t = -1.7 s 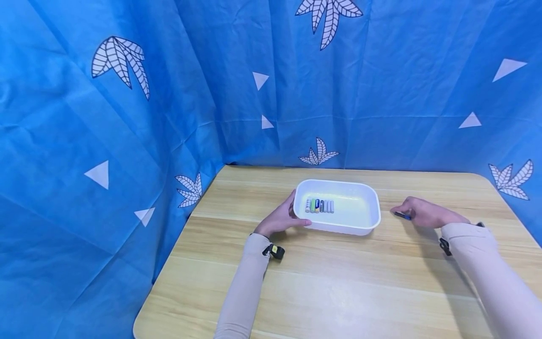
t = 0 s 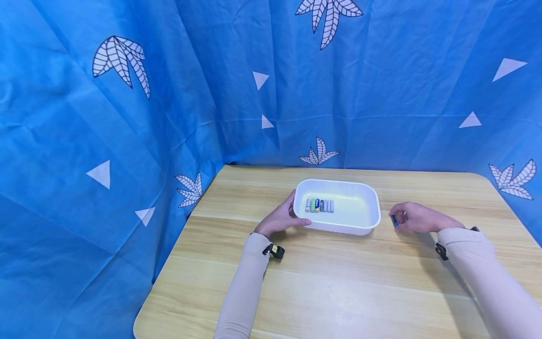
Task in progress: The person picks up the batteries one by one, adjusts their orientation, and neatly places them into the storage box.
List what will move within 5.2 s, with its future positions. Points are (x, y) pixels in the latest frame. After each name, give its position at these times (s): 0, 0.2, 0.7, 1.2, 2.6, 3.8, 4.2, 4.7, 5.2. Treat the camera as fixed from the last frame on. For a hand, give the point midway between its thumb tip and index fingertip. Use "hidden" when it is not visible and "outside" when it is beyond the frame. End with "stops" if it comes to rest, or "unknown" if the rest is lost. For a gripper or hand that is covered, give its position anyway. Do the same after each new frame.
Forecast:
dark blue battery: (395, 220) (395, 217) (389, 197) (369, 188) (342, 199) stops
right hand: (389, 224) (391, 220) (383, 202) (363, 192) (335, 205) (335, 211) stops

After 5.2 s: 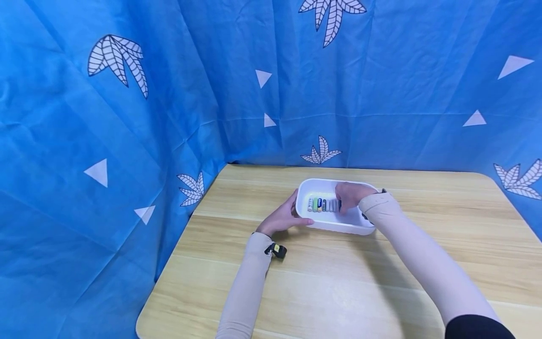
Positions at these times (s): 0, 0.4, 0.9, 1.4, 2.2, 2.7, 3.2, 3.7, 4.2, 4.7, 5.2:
dark blue battery: (340, 204) (352, 208) (352, 208) (352, 208) (347, 208) (344, 208) (339, 207) stops
right hand: (337, 209) (337, 196) (357, 184) (359, 202) (356, 204) (341, 207) (338, 207) stops

